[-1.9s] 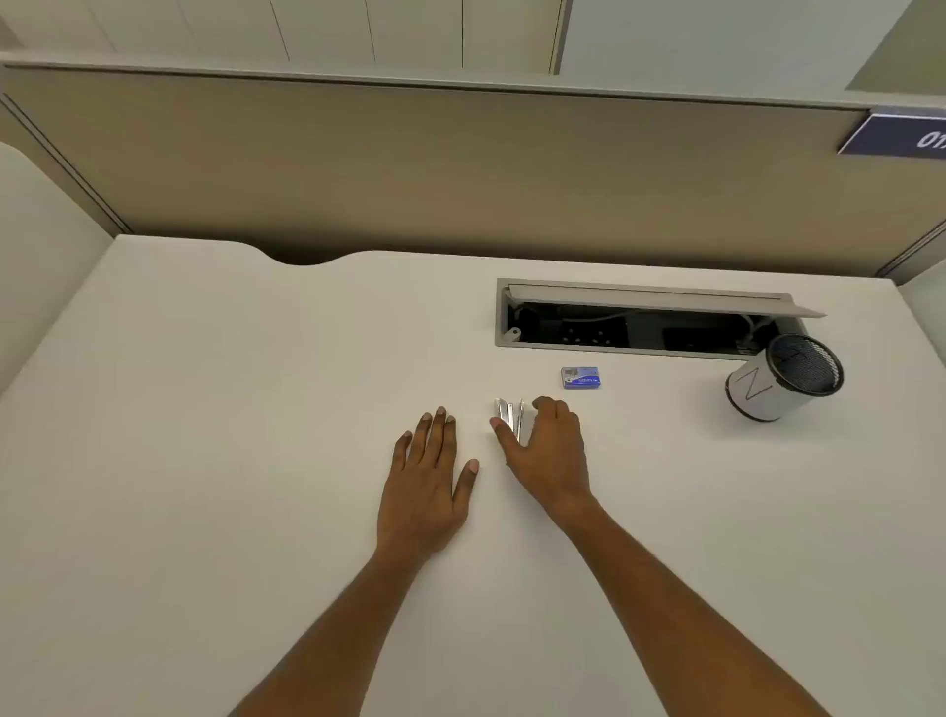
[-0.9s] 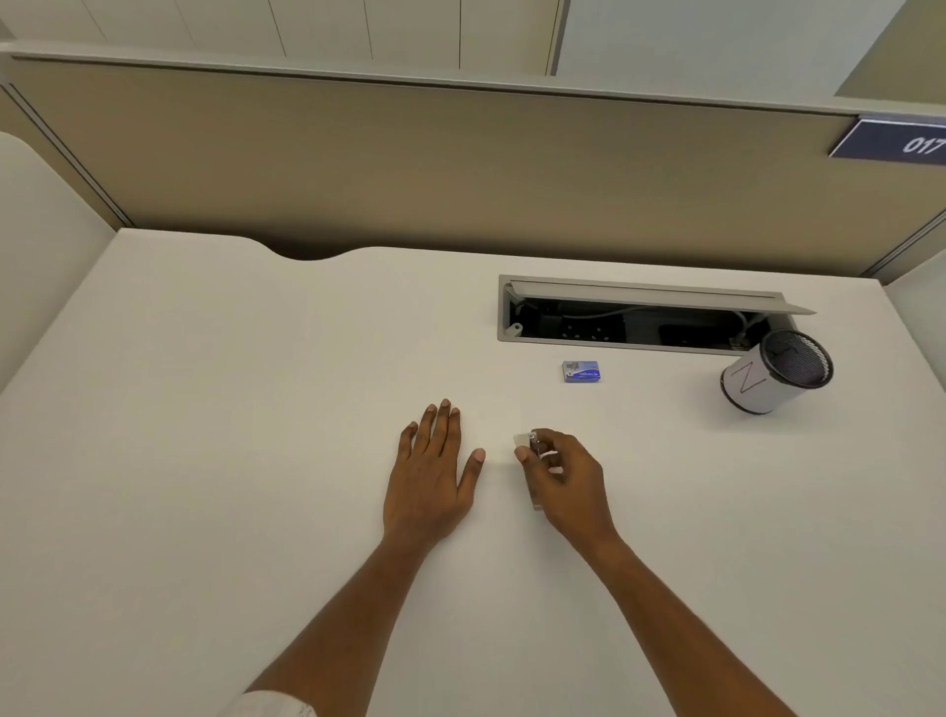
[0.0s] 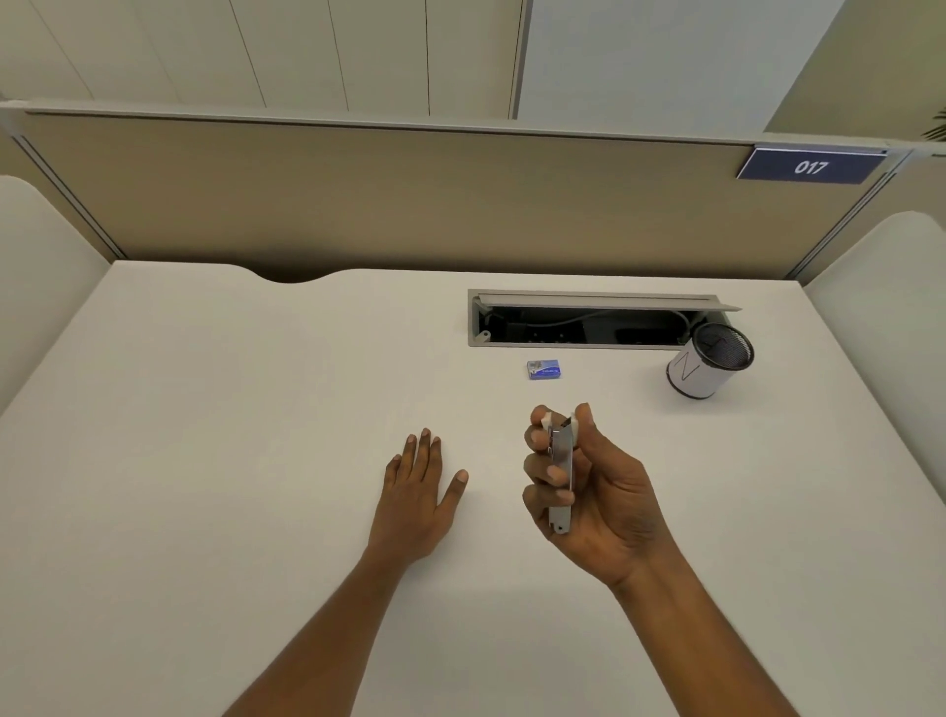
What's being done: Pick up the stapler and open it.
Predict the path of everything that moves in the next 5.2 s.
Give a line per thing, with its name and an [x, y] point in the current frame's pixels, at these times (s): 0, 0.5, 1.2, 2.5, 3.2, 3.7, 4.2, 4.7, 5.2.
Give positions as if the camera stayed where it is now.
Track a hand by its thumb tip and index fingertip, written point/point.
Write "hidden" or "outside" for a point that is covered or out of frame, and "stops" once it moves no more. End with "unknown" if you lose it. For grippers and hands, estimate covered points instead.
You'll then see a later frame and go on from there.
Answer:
silver stapler with white tips: [560, 475] [581, 489] [580, 491] [569, 477] [576, 466] [582, 488] [564, 504] [567, 535] [570, 539]
left hand: [457, 475]/[432, 436] [459, 478]/[431, 438] [460, 478]/[433, 439] [471, 486]/[434, 440] [488, 390]/[528, 400] [555, 460]/[547, 429] [559, 473]/[552, 437] [556, 493]/[554, 470] [554, 493]/[557, 493]
right hand: [568, 411]/[532, 422] [580, 421]/[540, 434] [582, 421]/[524, 437] [571, 402]/[516, 419] [596, 400]/[535, 406] [595, 412]/[542, 430] [562, 480]/[552, 446] [567, 515]/[557, 468] [569, 518]/[554, 482]

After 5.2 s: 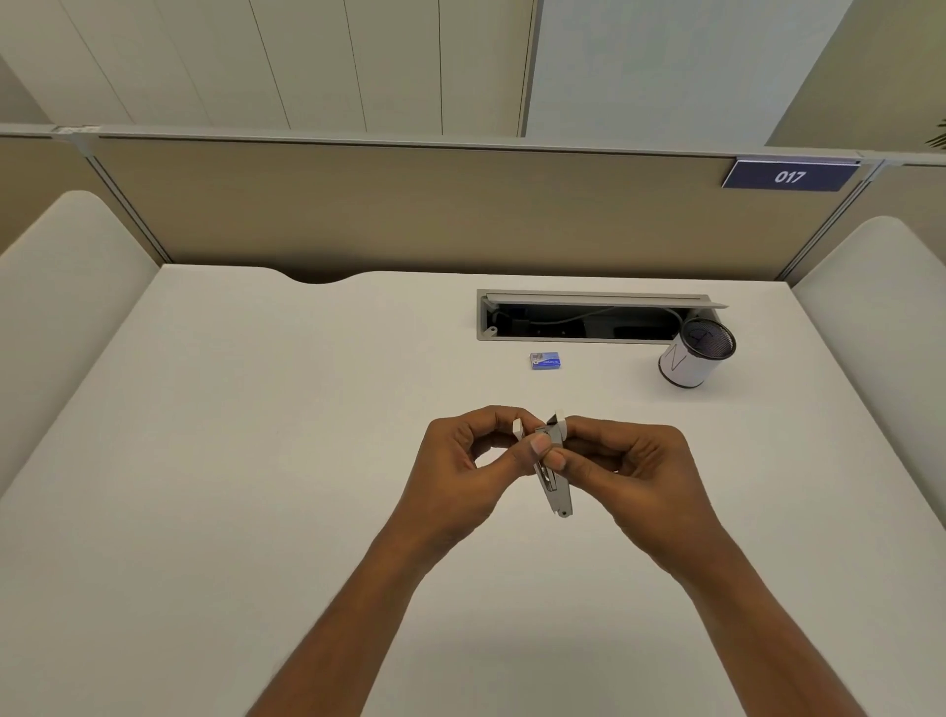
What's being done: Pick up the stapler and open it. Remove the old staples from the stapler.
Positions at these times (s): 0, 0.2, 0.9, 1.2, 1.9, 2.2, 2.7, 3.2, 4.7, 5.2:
silver stapler with white tips: [551, 467] [552, 466] [549, 469] [552, 475] [561, 435] [543, 424] [515, 427] [526, 461] [512, 493] [517, 486]
left hand: [540, 433]/[543, 435] [540, 431]/[545, 433] [544, 437]/[544, 437] [515, 421]/[521, 427] [504, 408]/[505, 384] [479, 390]/[487, 371] [455, 399]/[464, 377] [472, 407]/[487, 388] [462, 427]/[476, 407] [464, 420]/[481, 400]
right hand: [550, 449]/[539, 423] [550, 445]/[542, 421] [547, 458]/[543, 423] [575, 434]/[581, 409] [623, 413]/[628, 396] [604, 436]/[613, 427] [569, 472]/[577, 458] [482, 384]/[485, 383] [498, 440]/[472, 441] [525, 459]/[504, 455]

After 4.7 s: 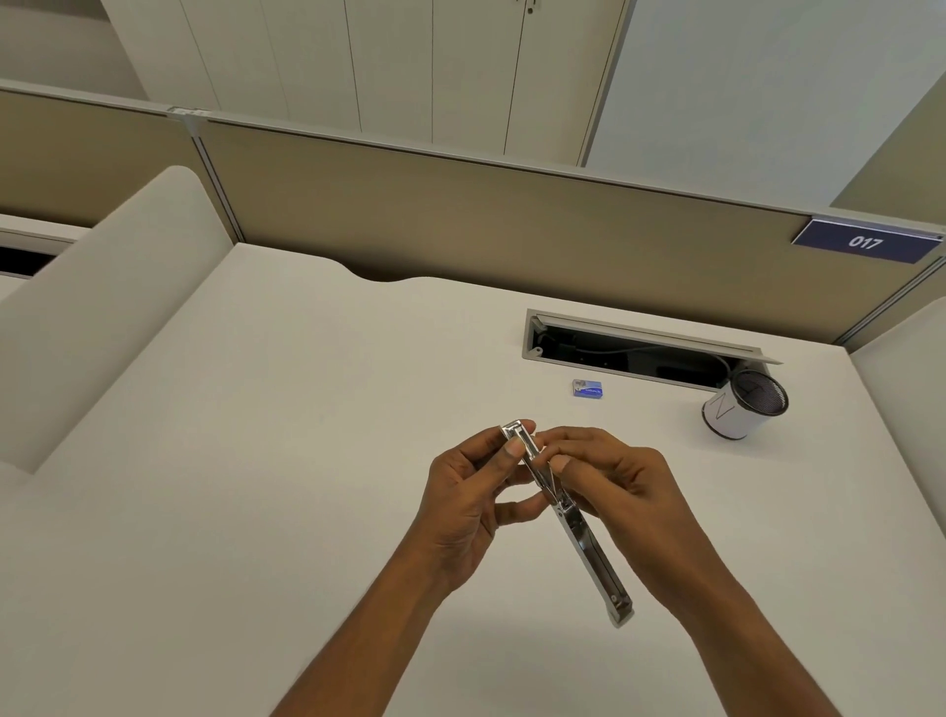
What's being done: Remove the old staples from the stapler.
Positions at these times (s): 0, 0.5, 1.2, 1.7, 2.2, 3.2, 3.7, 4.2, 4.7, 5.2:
left hand: [526, 440]/[537, 423] [528, 434]/[544, 417] [535, 442]/[551, 429] [537, 442]/[554, 429] [540, 442]/[557, 433] [545, 435]/[559, 425] [542, 436]/[556, 427] [542, 431]/[557, 426] stops
right hand: [558, 458]/[533, 455] [589, 481]/[567, 474] [537, 426]/[534, 418] [550, 418]/[545, 413] [545, 418]/[541, 414] [565, 423]/[543, 419] [566, 427]/[540, 421] [559, 427]/[535, 413] [562, 441]/[539, 426] [563, 424]/[543, 413]

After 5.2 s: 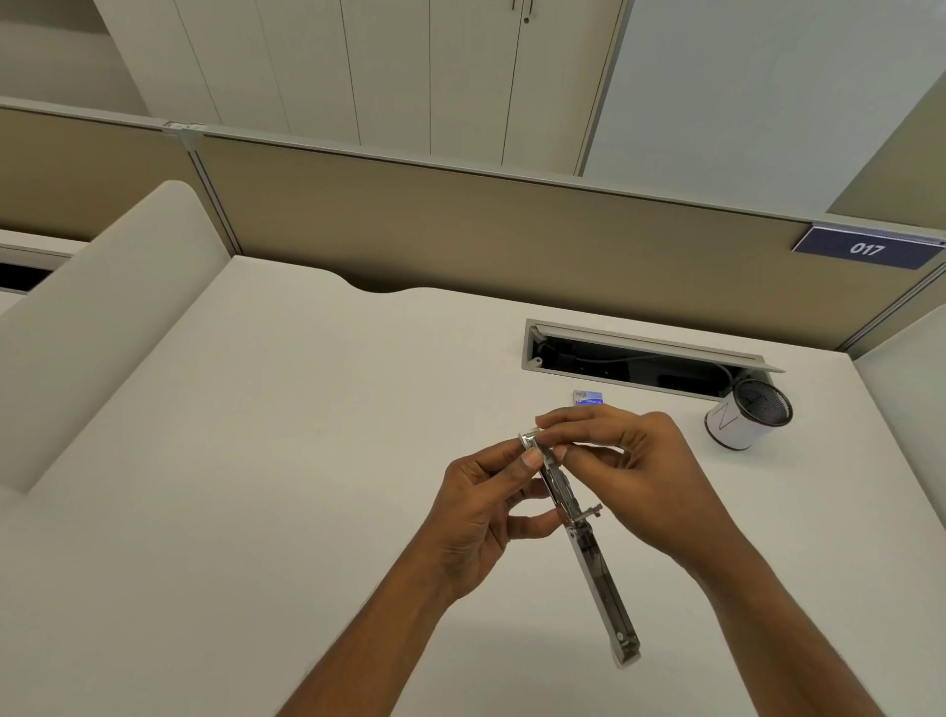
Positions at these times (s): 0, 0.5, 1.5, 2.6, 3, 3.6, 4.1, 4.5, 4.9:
silver stapler with white tips: [579, 532] [583, 540] [583, 541] [561, 572] [534, 580] [552, 594] [559, 587] [568, 594] [565, 597]
left hand: [545, 453]/[560, 442] [547, 459]/[563, 454] [547, 462]/[561, 447] [580, 482]/[588, 488] [580, 504]/[558, 512] [619, 538]/[583, 534] [605, 523]/[589, 526] [630, 526]/[614, 521] [629, 543]/[628, 513]
right hand: [562, 445]/[541, 433] [562, 464]/[542, 443] [580, 467]/[561, 446] [603, 443]/[538, 450] [571, 492]/[528, 493] [589, 500]/[538, 497] [575, 513]/[554, 503] [586, 512]/[567, 499] [599, 486]/[555, 464]

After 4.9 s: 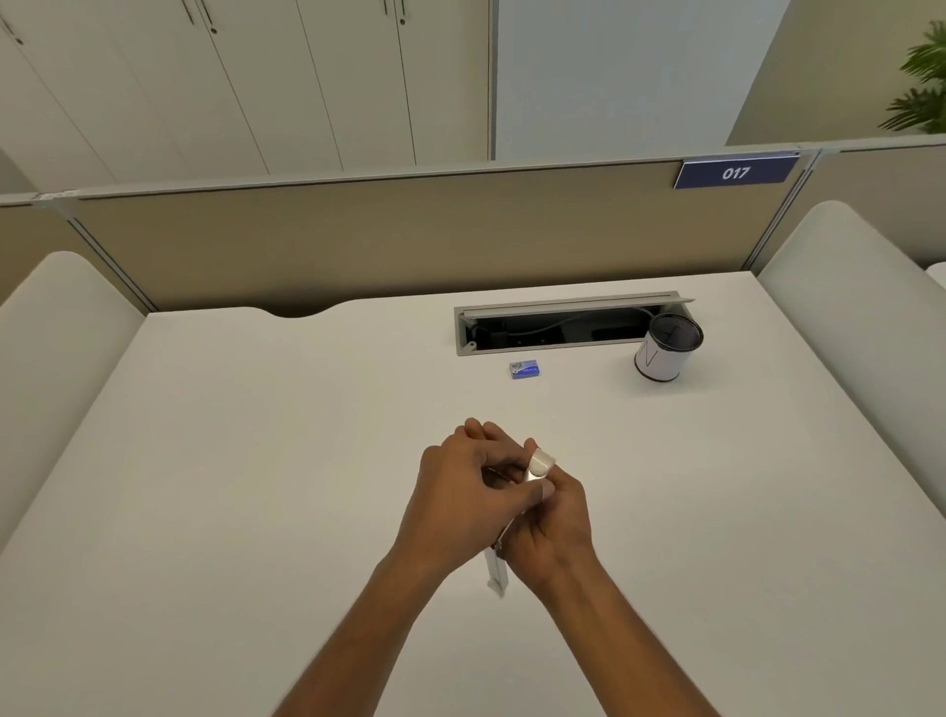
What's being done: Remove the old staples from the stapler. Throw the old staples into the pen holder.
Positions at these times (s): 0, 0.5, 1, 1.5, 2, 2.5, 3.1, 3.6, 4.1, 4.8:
silver stapler with white tips: [497, 547] [495, 525] [493, 508] [501, 504] [520, 494] [529, 469] [519, 457] [516, 459] [518, 446] [498, 422]
left hand: [545, 483]/[541, 456] [505, 443]/[514, 435] [471, 429]/[495, 420] [469, 430]/[489, 421] [491, 434]/[506, 432] [502, 415]/[517, 413] [498, 406]/[509, 406] [493, 411]/[503, 411] [487, 400]/[496, 397] [452, 401]/[452, 402]
right hand: [515, 440]/[473, 431] [523, 440]/[478, 426] [525, 434]/[487, 423] [538, 431]/[495, 422] [574, 494]/[569, 495] [650, 340]/[645, 329] [680, 324]/[674, 320] [686, 315]/[673, 315] [569, 385]/[569, 378] [523, 430]/[519, 417]

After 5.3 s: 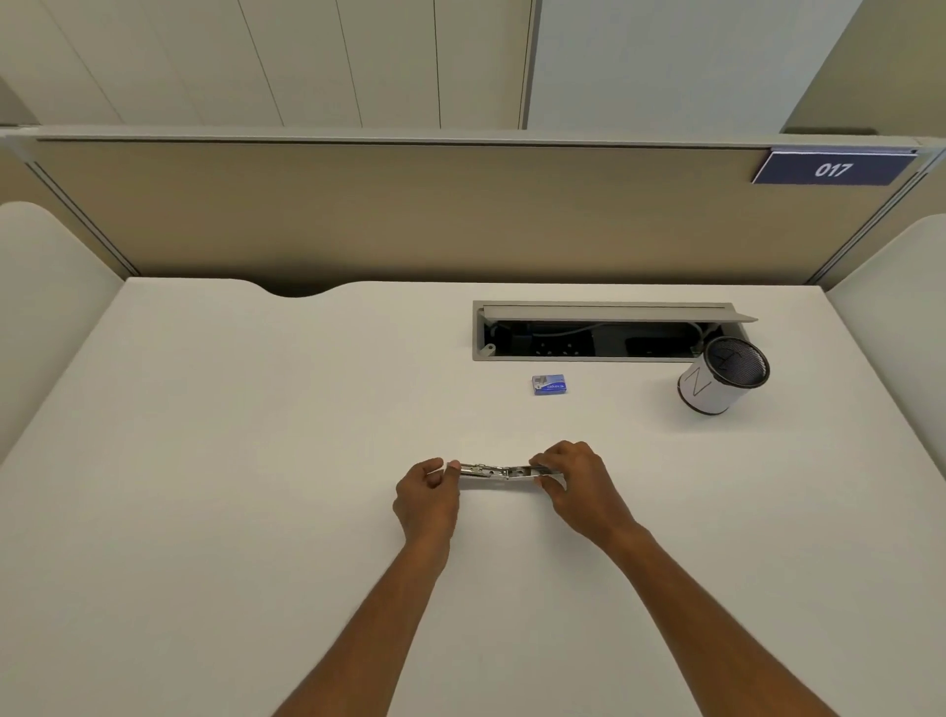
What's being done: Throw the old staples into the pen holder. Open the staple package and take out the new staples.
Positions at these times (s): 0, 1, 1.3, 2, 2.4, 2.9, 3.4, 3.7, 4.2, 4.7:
small blue staple box: [548, 384] [548, 384] [548, 384] [549, 384] [551, 400] [552, 404] [543, 406] stops
left hand: [453, 460]/[443, 463] [452, 459]/[438, 460] [472, 413]/[467, 414] [525, 380]/[523, 381] [539, 390]/[532, 395] [544, 403]/[536, 405] [530, 397]/[523, 397] stops
right hand: [543, 476]/[528, 465] [541, 482]/[540, 461] [565, 415]/[575, 405] [568, 391]/[577, 370] [561, 405]/[568, 390] [561, 409]/[569, 392] [568, 413]/[569, 397] [574, 414]/[574, 397] [566, 404]/[570, 401] [565, 398]/[569, 400]

